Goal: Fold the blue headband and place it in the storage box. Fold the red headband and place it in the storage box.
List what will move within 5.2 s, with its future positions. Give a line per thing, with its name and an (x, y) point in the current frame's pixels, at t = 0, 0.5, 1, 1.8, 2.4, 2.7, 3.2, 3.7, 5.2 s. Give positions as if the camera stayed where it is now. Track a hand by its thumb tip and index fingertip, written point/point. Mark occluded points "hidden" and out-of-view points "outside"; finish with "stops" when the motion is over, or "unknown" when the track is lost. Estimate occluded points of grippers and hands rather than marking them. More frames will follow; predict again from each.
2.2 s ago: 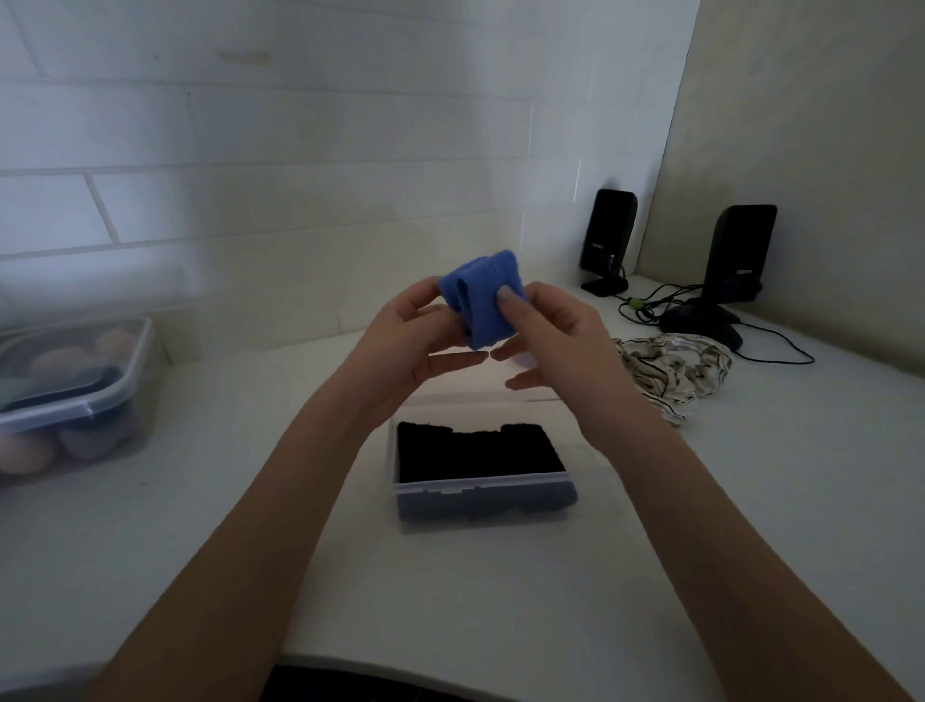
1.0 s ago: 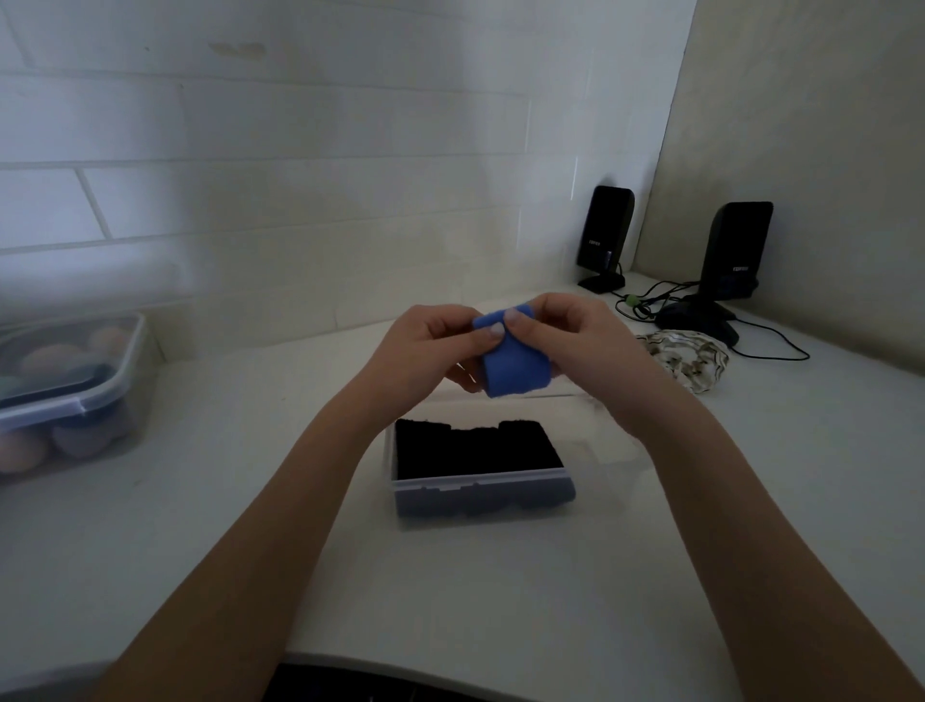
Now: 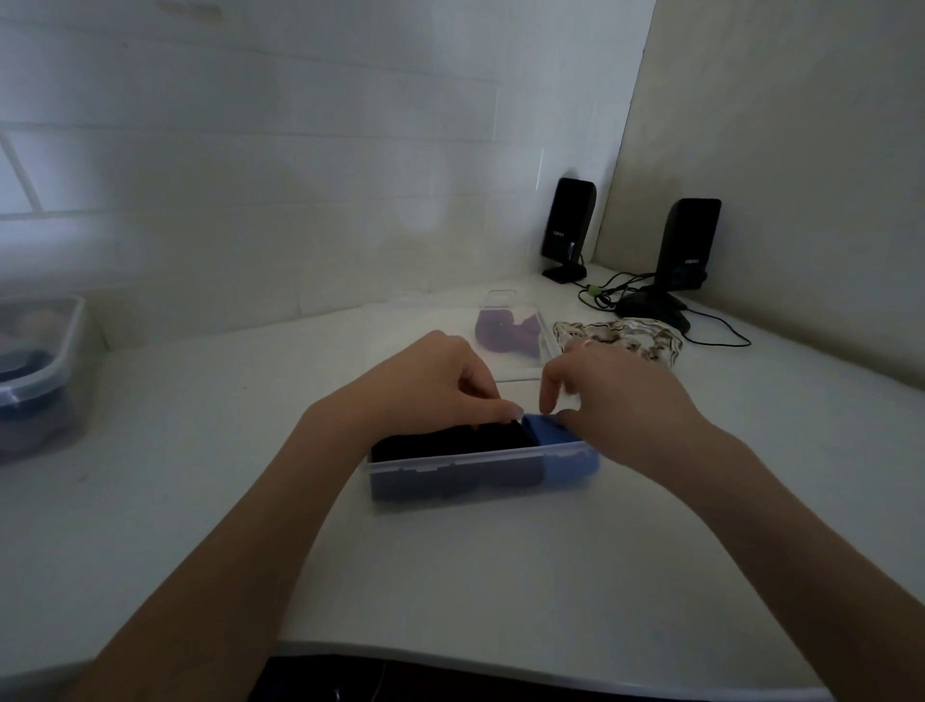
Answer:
red headband: (506, 331) (506, 331) (506, 331) (506, 331) (567, 252) (498, 280) (436, 279) (453, 288) (435, 437)
left hand: (524, 405)/(513, 409) (526, 417)/(512, 427) (527, 404)/(514, 418) (411, 268)/(404, 322) (427, 280)/(410, 329) (485, 302)/(473, 284) (397, 235)/(427, 235) (455, 299)/(463, 258) (415, 435)/(425, 420)
right hand: (549, 410)/(539, 410) (536, 431)/(535, 423) (553, 429)/(552, 438) (548, 326)/(535, 308) (579, 248)/(563, 242) (483, 253)/(471, 260) (436, 292)/(430, 293) (460, 279)/(467, 275) (440, 425)/(431, 414)

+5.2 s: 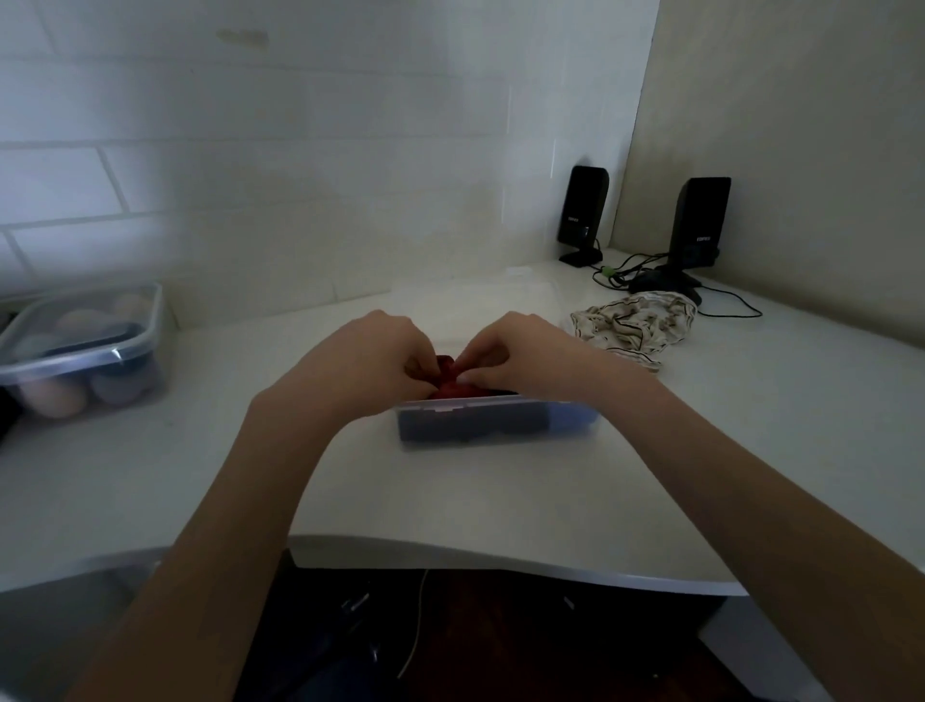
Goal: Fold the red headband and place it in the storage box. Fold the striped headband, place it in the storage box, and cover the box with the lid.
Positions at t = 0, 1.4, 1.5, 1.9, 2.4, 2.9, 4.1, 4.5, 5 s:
striped headband: (636, 324) (636, 324) (631, 314) (594, 318) (533, 197) (494, 202) (526, 243) (530, 233) (552, 253)
left hand: (437, 384)/(446, 374) (382, 318)/(407, 314) (384, 327)/(407, 325) (379, 315)/(403, 318) (539, 246)/(540, 252) (461, 239)/(431, 137) (505, 274)/(533, 208) (501, 265)/(523, 211) (521, 291)/(519, 232)
right hand: (458, 377)/(450, 371) (598, 295)/(596, 294) (586, 347)/(602, 331) (616, 313)/(596, 310) (565, 146)/(547, 153) (509, 257)/(523, 295) (514, 264)/(485, 278) (532, 255)/(528, 252) (572, 262)/(570, 249)

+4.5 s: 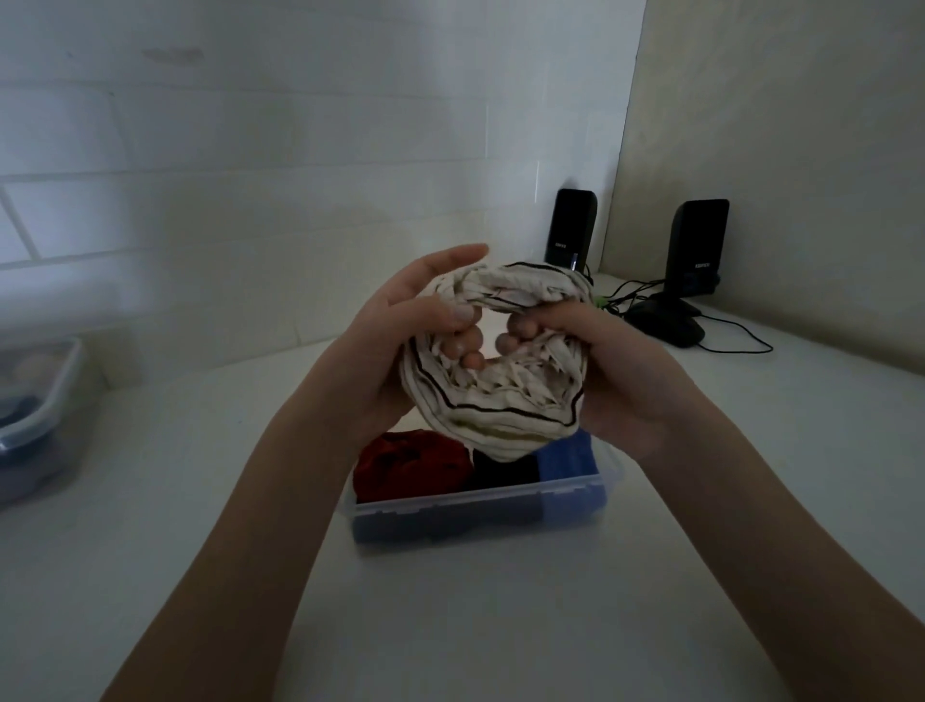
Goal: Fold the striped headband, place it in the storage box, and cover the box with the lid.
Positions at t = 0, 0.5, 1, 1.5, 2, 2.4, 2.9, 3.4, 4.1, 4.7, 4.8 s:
striped headband: (496, 369) (529, 353) (521, 445) (522, 432) (505, 436) (520, 443) (519, 450) (504, 458) (504, 457) (501, 465) (503, 465)
left hand: (475, 329)/(502, 255) (502, 356)/(498, 280) (512, 422)/(528, 391) (483, 409)/(515, 409) (434, 427)/(495, 419) (480, 459)/(498, 463) (501, 474)/(514, 423) (465, 483)/(483, 438) (464, 500)/(482, 444) stops
right hand: (514, 311)/(508, 312) (564, 312)/(561, 297) (554, 401)/(555, 399) (559, 409)/(544, 394) (569, 418)/(536, 421) (559, 425)/(539, 433) (560, 437)/(509, 414) (568, 453)/(528, 432) (575, 437)/(529, 423) (563, 461)/(484, 434) (564, 468)/(487, 431)

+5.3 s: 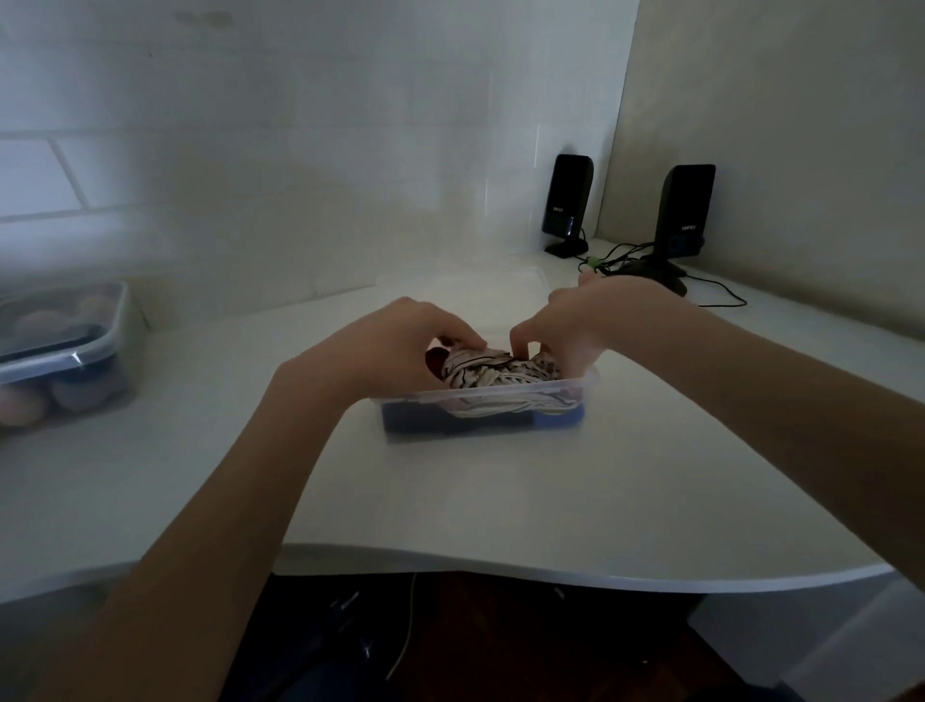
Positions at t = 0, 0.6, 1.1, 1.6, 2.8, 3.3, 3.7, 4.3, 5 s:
red headband: (437, 362) (422, 371) (411, 378) (415, 378) (403, 374) (403, 374) (403, 374) (403, 374) hidden
striped headband: (503, 378) (512, 377) (500, 383) (484, 385) (499, 369) (499, 369) (499, 369) (499, 369) (279, 304)
clear storage box with hinged lid: (484, 397) (484, 397) (484, 397) (484, 397) (488, 388) (485, 389) (485, 384) (481, 377) (279, 319)
left hand: (462, 385)/(489, 342) (462, 374)/(468, 371) (407, 353)/(425, 342) (396, 374)/(434, 361) (398, 323)/(415, 351) (431, 370)/(443, 355) (439, 430)/(427, 353) (445, 418)/(426, 352) (232, 334)/(248, 314)
right hand: (557, 377)/(512, 353) (561, 385)/(519, 358) (460, 379)/(441, 357) (459, 388)/(430, 359) (553, 330)/(522, 326) (542, 400)/(530, 304) (532, 417)/(527, 311) (527, 387)/(516, 345) (320, 315)/(302, 296)

